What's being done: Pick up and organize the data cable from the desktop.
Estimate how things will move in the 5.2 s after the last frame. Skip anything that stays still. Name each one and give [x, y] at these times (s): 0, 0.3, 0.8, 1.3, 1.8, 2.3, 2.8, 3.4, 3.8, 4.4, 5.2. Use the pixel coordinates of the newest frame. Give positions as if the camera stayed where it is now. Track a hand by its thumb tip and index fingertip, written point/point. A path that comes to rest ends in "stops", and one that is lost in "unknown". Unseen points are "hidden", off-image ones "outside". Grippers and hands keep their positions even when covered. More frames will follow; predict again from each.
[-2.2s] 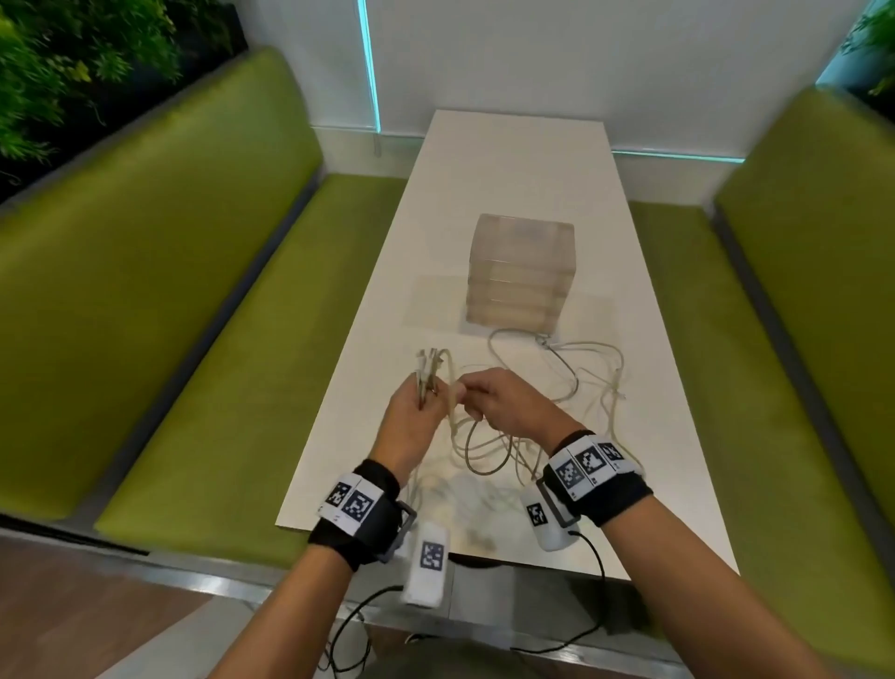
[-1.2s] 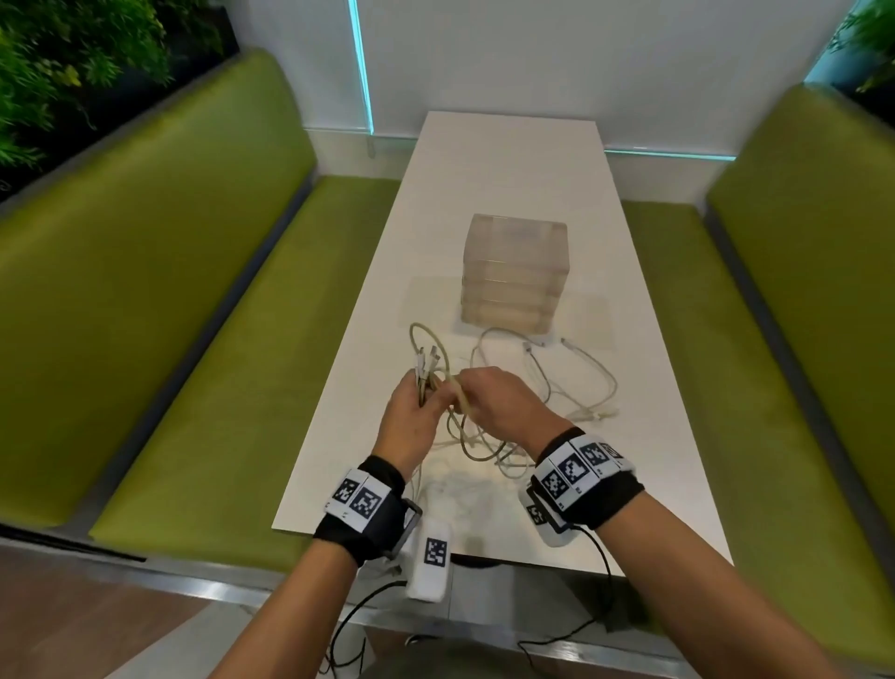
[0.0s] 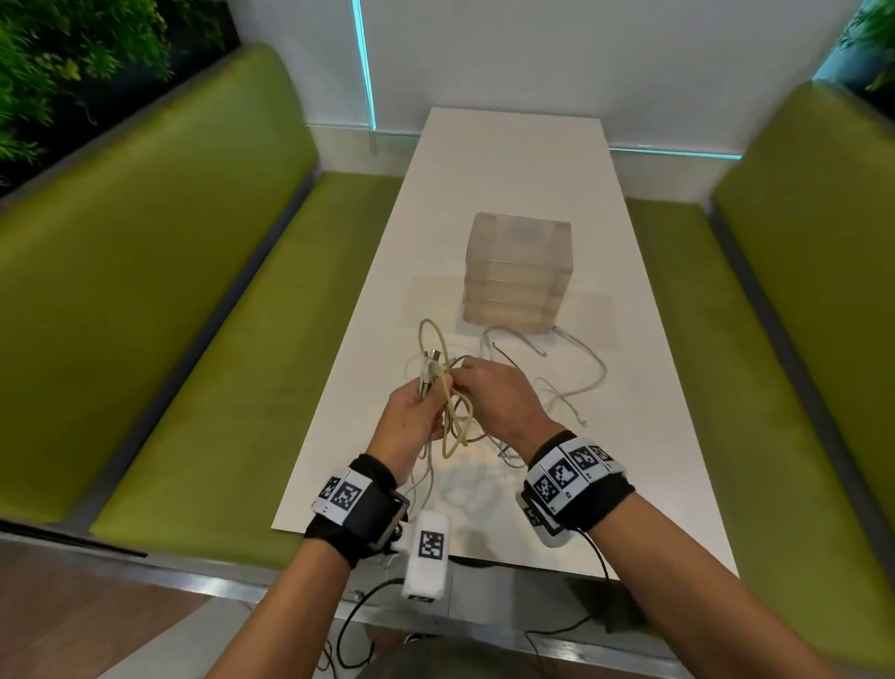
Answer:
bunch of white data cables: [432, 392] [433, 393] [396, 420] [405, 454] [380, 448] [418, 486] [393, 439] [393, 429] [395, 434] [397, 437] [379, 435]
yellowish data cable: [447, 399] [451, 407] [406, 430] [407, 461] [419, 499] [408, 523] [449, 512] [416, 510] [441, 501] [439, 505] [427, 498]
thick light grey data cable: [590, 361] [590, 361] [590, 361] [590, 361] [590, 361] [590, 361] [590, 361] [590, 361] [590, 361] [571, 373] [434, 472]
left hand: [446, 372]/[456, 393] [449, 386]/[452, 403] [407, 406]/[397, 419] [426, 450]/[403, 466] [397, 430]/[412, 451] [454, 483]/[437, 506] [405, 403]/[419, 424] [405, 394]/[419, 416] [403, 390]/[415, 414] [406, 393]/[418, 417] [374, 384]/[397, 387]
right hand: [448, 384]/[445, 388] [448, 386]/[440, 382] [488, 386]/[475, 363] [445, 395]/[427, 359] [476, 427]/[460, 422] [461, 474]/[449, 469] [473, 554]/[463, 543] [482, 551]/[451, 525] [579, 425]/[584, 419] [568, 371]/[561, 381] [479, 472]/[473, 487]

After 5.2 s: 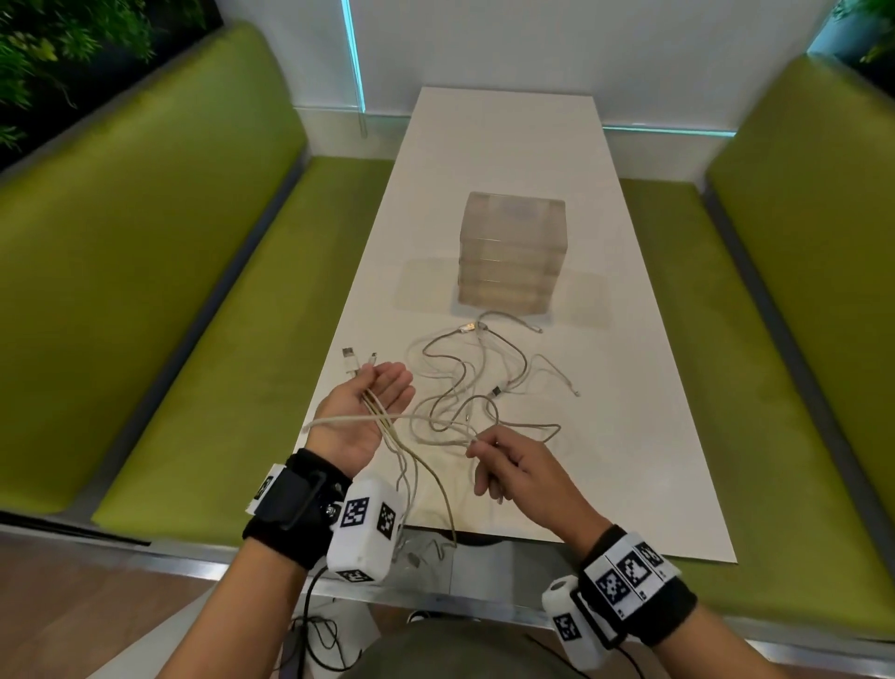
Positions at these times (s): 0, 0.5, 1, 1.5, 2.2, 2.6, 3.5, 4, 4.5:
bunch of white data cables: [378, 413] [369, 410] [381, 414] [403, 430] [332, 401] [430, 400] [404, 383] [399, 400] [402, 419]
thick light grey data cable: [434, 427] [439, 418] [444, 487] [448, 439] [420, 368] [462, 412] [451, 359] [465, 294] [478, 397]
left hand: [372, 363]/[394, 365] [353, 365]/[373, 359] [329, 346]/[372, 352] [415, 374]/[434, 400] [309, 338]/[337, 348] [462, 384]/[457, 399] [426, 358]/[425, 376] [423, 365]/[418, 385] [426, 390]/[421, 408]
right hand: [477, 446]/[472, 461] [495, 467]/[497, 483] [472, 539]/[478, 548] [485, 410]/[477, 430] [508, 396]/[500, 415] [465, 384]/[459, 390] [478, 360]/[460, 353] [481, 346]/[467, 348] [481, 430]/[478, 438]

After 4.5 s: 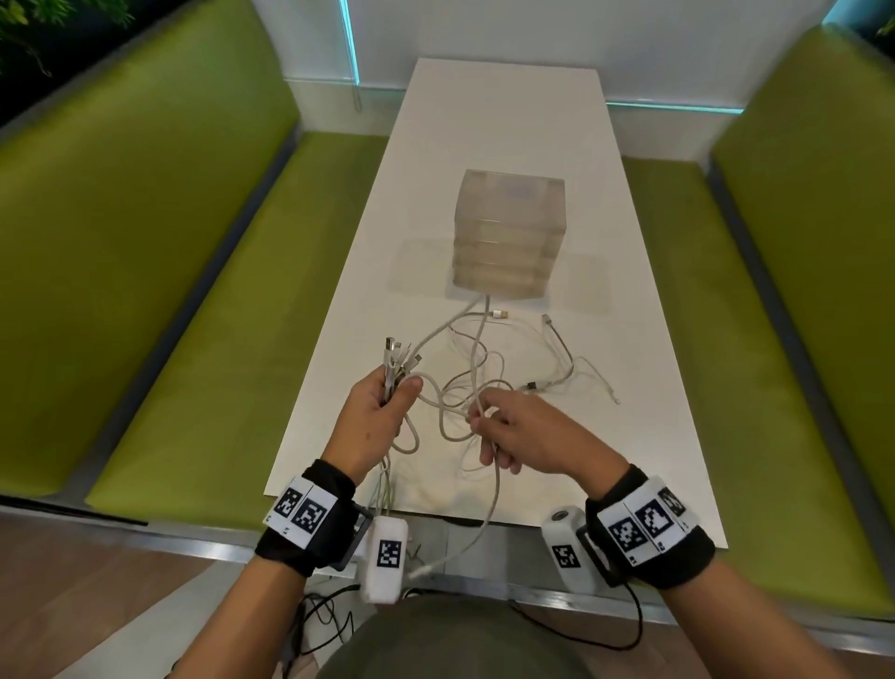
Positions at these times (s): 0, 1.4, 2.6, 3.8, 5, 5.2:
bunch of white data cables: [392, 406] [358, 409] [407, 402] [375, 379] [344, 370] [424, 367]
white data cable: hidden [484, 426] [454, 375] [434, 371] [414, 368] [473, 395]
left hand: [417, 377]/[411, 395] [361, 355]/[374, 384] [417, 365]/[441, 367] [377, 326]/[404, 333] [361, 313]/[362, 324] [460, 355]/[456, 357]
right hand: [473, 418]/[469, 425] [473, 552]/[464, 535] [458, 391]/[461, 384] [445, 320]/[442, 334] [507, 338]/[500, 354] [472, 354]/[463, 360]

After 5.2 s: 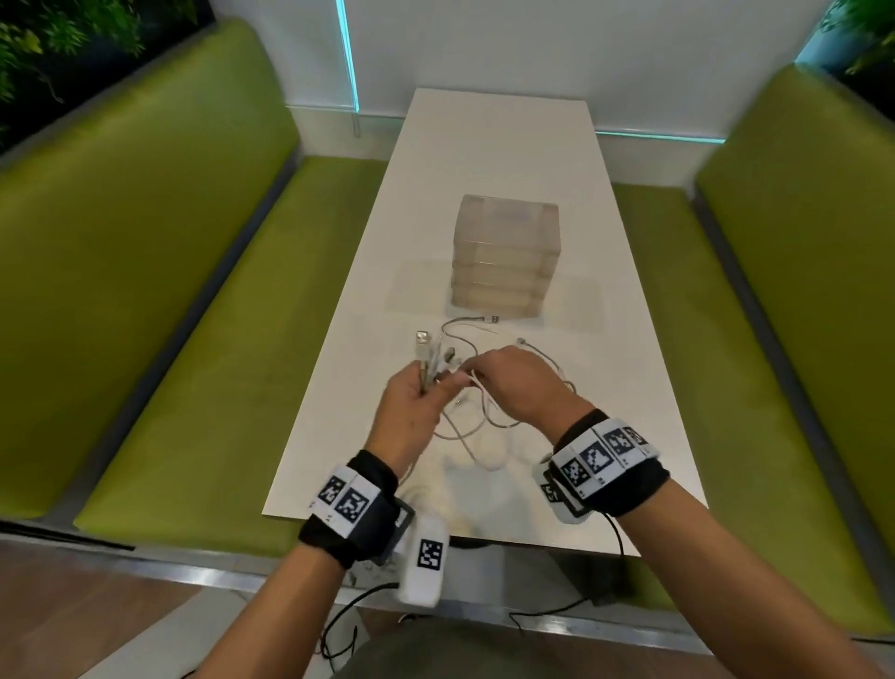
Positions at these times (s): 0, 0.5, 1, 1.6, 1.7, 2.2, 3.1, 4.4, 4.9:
bunch of white data cables: [425, 385] [424, 401] [344, 403] [389, 419] [395, 424] [421, 445] [388, 445] [381, 442] [381, 435]
white data cable: [473, 413] [475, 405] [427, 357] [461, 408] [465, 420] [481, 494] [435, 562] hidden hidden
left hand: [461, 373]/[457, 376] [458, 381]/[454, 385] [347, 338]/[336, 358] [417, 379]/[396, 401] [427, 388]/[406, 411] [459, 447]/[454, 448] [417, 405]/[418, 394] [398, 395]/[401, 418] [398, 400]/[399, 412]
right hand: [472, 372]/[462, 379] [460, 371]/[461, 372] [543, 381]/[546, 383] [539, 339]/[537, 339] [523, 371]/[512, 344] [447, 483]/[438, 449] [485, 578]/[442, 504] [516, 404]/[516, 391] [525, 386]/[510, 371]

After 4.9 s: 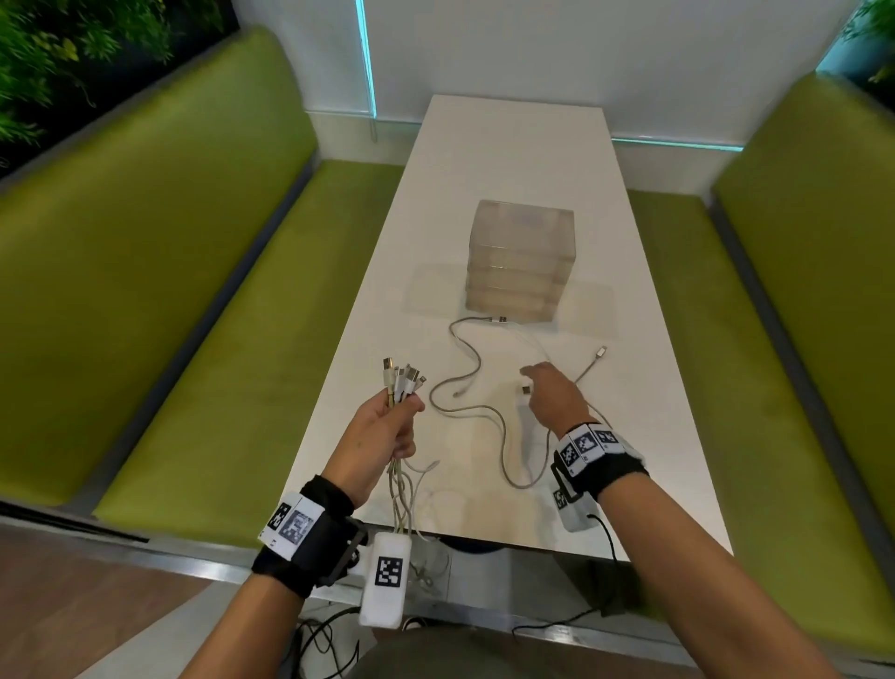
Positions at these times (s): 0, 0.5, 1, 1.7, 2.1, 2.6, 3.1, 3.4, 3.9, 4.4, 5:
bunch of white data cables: [397, 434] [405, 427] [423, 421] [342, 411] [366, 416] [384, 423] [408, 436] [404, 441] [423, 434] [425, 424] [381, 426]
thin white data cable: [531, 364] [557, 327] [471, 386] [425, 375] [458, 426] [453, 496] [445, 512] [441, 522] hidden hidden hidden
dark grey braided data cable: [496, 414] [496, 414] [496, 414] [496, 414] [496, 414] [496, 414] [496, 414] [496, 414] [508, 448] [468, 439] [458, 464]
left hand: [414, 401]/[415, 412] [413, 383]/[428, 398] [424, 379]/[447, 372] [300, 350]/[323, 350] [334, 354]/[359, 355] [361, 357]/[387, 362] [399, 380]/[425, 388] [395, 384]/[422, 390] [423, 381]/[438, 398] [413, 368]/[431, 389] [346, 353]/[368, 367]
right hand: [539, 391]/[524, 376] [553, 313]/[547, 307] [426, 380]/[459, 376] [545, 356]/[539, 363] [513, 409]/[510, 402] [474, 552]/[469, 534] [449, 535]/[427, 514] [607, 387]/[607, 378] [528, 396]/[526, 392] [446, 461]/[442, 463] [466, 495]/[477, 517]

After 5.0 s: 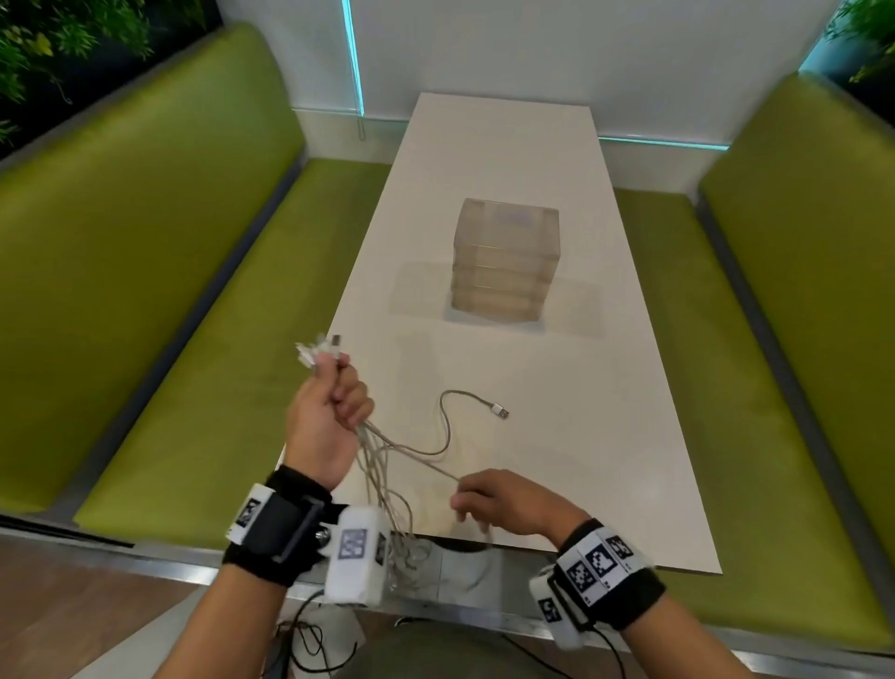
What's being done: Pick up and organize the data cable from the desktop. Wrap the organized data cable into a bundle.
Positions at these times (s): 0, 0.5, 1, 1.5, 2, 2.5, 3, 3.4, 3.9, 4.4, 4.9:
bunch of white data cables: [361, 427] [411, 425] [332, 432] [283, 423] [406, 437] [365, 431] [414, 437] [454, 401] [483, 374] [489, 377] [471, 355]
dark grey braided data cable: [441, 465] [488, 486] [426, 442] [394, 490] [443, 523] [443, 498] hidden hidden hidden hidden hidden
left hand: [325, 353]/[347, 367] [431, 391]/[437, 398] [318, 368]/[328, 379] [248, 354]/[268, 364] [434, 427]/[436, 443] [367, 370]/[383, 398] [422, 373]/[427, 402] [480, 323]/[474, 347] [521, 259]/[508, 278] [532, 251]/[518, 241] [493, 298]/[500, 330]
right hand: [448, 496]/[460, 518] [464, 397]/[448, 423] [455, 467]/[457, 495] [481, 565]/[477, 578] [438, 477]/[431, 444] [505, 549]/[483, 542] [422, 499]/[425, 428] [440, 418]/[434, 442] [467, 368]/[453, 377] [480, 308]/[472, 318] [497, 301]/[510, 315]

